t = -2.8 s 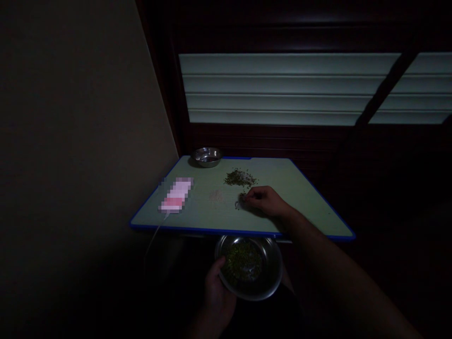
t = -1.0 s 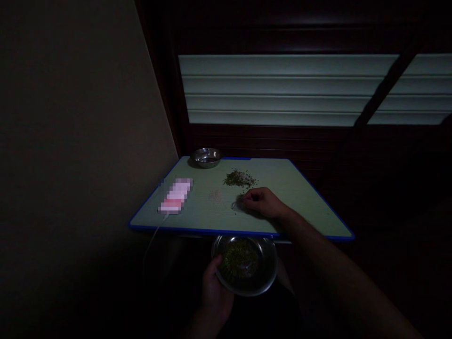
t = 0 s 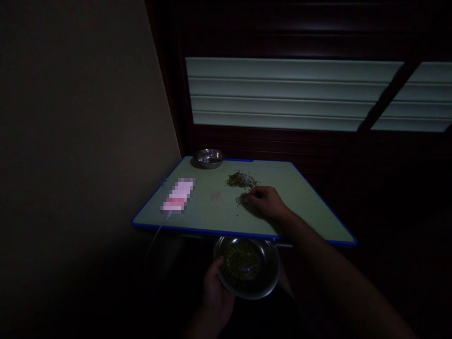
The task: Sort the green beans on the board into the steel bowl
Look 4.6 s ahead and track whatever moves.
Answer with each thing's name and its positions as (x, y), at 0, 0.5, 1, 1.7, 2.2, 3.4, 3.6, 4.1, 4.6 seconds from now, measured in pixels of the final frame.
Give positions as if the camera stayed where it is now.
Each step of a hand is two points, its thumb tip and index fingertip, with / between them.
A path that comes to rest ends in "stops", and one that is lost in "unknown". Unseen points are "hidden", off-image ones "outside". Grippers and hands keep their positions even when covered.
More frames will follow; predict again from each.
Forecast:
clear plastic scraper: (244, 199) (242, 198) (240, 200) (240, 200) (239, 201) (243, 199) (240, 199) (235, 196) (238, 204)

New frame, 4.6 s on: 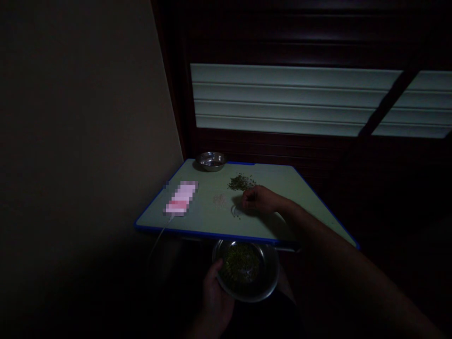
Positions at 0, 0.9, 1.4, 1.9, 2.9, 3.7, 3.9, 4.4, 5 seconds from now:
clear plastic scraper: (239, 207) (239, 224) (242, 222) (261, 207) (242, 215) (224, 209) (223, 210) (233, 197) (257, 192)
small batch of green beans: (237, 214) (238, 232) hidden hidden hidden hidden hidden hidden hidden
right hand: (244, 207)/(244, 209) (238, 223)/(240, 224) (246, 220)/(249, 222) (262, 207)/(265, 210) (244, 207)/(246, 213) (226, 201)/(229, 205) (226, 199)/(229, 204) (237, 194)/(239, 201) (261, 193)/(262, 196)

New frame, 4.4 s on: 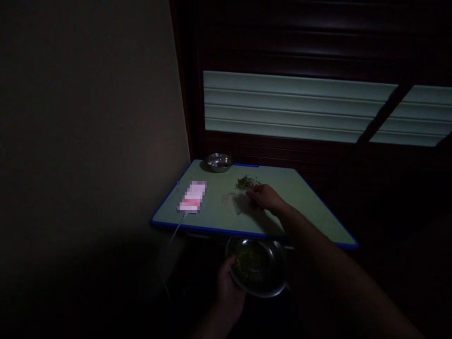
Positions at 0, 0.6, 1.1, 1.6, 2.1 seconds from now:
clear plastic scraper: (244, 197) (266, 193) (267, 197) (264, 203) (264, 203)
right hand: (247, 194)/(250, 201) (270, 193)/(271, 197) (272, 196)/(271, 197) (271, 203)/(272, 206) (271, 203)/(272, 206)

